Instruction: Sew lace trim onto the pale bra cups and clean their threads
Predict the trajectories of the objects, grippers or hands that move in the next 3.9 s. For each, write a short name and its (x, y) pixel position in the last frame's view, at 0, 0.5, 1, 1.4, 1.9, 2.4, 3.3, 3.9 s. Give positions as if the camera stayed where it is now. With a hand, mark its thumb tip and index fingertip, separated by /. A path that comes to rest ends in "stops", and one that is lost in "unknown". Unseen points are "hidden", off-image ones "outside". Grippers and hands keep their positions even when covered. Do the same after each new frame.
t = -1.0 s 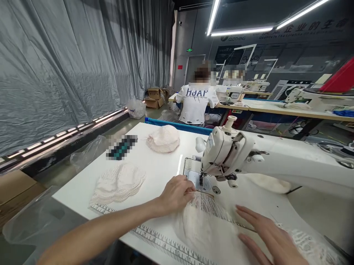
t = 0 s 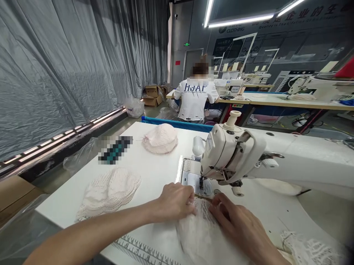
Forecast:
pale sheer bra cup with lace trim: (202, 234) (200, 236) (203, 226) (196, 221) (199, 215) (203, 194) (200, 187) (202, 191)
left hand: (196, 212)/(191, 204) (197, 205)/(196, 203) (203, 197)/(201, 201) (200, 190)/(200, 193) (198, 199)/(194, 201) (208, 213)/(196, 205) (197, 190)/(198, 196) (195, 194)/(196, 204)
right hand: (212, 203)/(214, 208) (207, 205)/(206, 200) (209, 195)/(215, 206) (207, 215)/(202, 206) (209, 210)/(205, 199) (204, 226)/(205, 206) (214, 201)/(206, 195) (217, 213)/(204, 210)

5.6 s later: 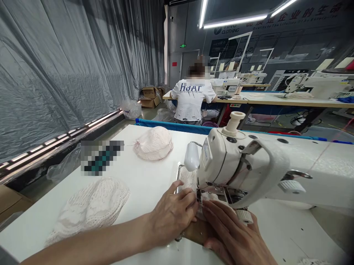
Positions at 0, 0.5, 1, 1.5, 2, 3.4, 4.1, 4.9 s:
pale sheer bra cup with lace trim: (194, 185) (194, 189) (195, 187) (184, 221) (161, 252) (160, 253) (161, 245) (176, 195)
left hand: (198, 212)/(197, 207) (191, 207)/(191, 215) (191, 196)/(192, 199) (167, 238)/(170, 248) (176, 235)/(202, 241) (190, 216)/(182, 216) (190, 204)/(183, 203) (185, 194)/(186, 199)
right hand: (205, 238)/(204, 210) (208, 232)/(202, 214) (212, 222)/(208, 205) (198, 250)/(198, 226) (217, 264)/(199, 259) (215, 259)/(199, 255) (216, 255)/(197, 247) (204, 239)/(197, 221)

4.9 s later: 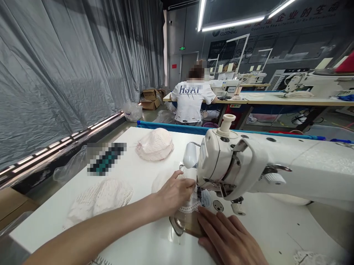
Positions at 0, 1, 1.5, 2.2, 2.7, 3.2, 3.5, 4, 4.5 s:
pale sheer bra cup with lace trim: (177, 193) (178, 183) (176, 178) (165, 239) hidden hidden hidden hidden hidden
left hand: (186, 192)/(187, 197) (193, 205)/(195, 212) (193, 201)/(197, 201) (161, 257)/(161, 252) unknown
right hand: (204, 233)/(198, 217) (206, 233)/(197, 218) (208, 232)/(200, 213) (175, 254)/(170, 243) unknown

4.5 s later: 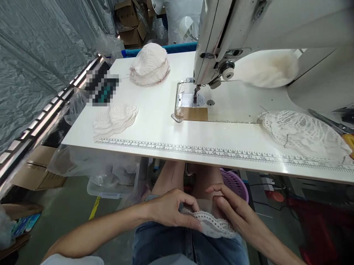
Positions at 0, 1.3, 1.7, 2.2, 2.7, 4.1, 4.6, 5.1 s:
pale sheer bra cup with lace trim: (212, 223) (193, 209) (190, 208) (191, 207) (189, 208) (210, 122) (202, 122) (200, 122)
left hand: (206, 233)/(200, 224) (196, 209)/(187, 204) (189, 219)/(191, 193) (192, 223)/(189, 206) (192, 224)/(189, 211) (199, 122)/(198, 124) (186, 117)/(195, 123) (183, 120)/(195, 121)
right hand: (213, 198)/(206, 193) (198, 217)/(200, 220) (196, 215)/(200, 222) (196, 214)/(200, 222) (194, 212)/(198, 221) unknown

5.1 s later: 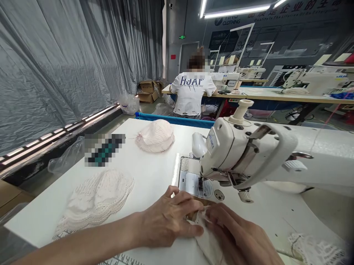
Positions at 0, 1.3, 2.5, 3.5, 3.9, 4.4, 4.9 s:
pale sheer bra cup with lace trim: (209, 237) (213, 235) (208, 191) (212, 189) (212, 189) (212, 187) (214, 192)
left hand: (185, 221)/(202, 231) (183, 223)/(204, 229) (193, 192)/(205, 190) (194, 192)/(195, 197) (195, 192)/(195, 199) (194, 188)/(198, 192) (189, 195)/(203, 185)
right hand: (216, 221)/(212, 226) (210, 199)/(211, 204) (216, 187)/(208, 185) (211, 216)/(205, 201) (212, 216)/(205, 201) (212, 214)/(207, 197) (219, 206)/(210, 209)

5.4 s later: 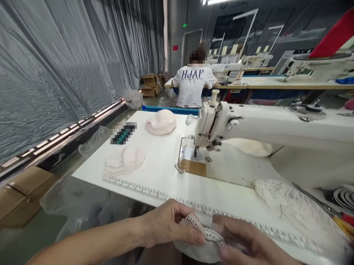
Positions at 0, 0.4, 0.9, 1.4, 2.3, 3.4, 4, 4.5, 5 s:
pale sheer bra cup with lace trim: (202, 239) outside outside outside outside outside outside outside outside
left hand: (210, 247)/(201, 237) outside outside outside outside outside outside outside outside
right hand: (217, 249)/(220, 260) outside outside outside outside outside outside outside outside

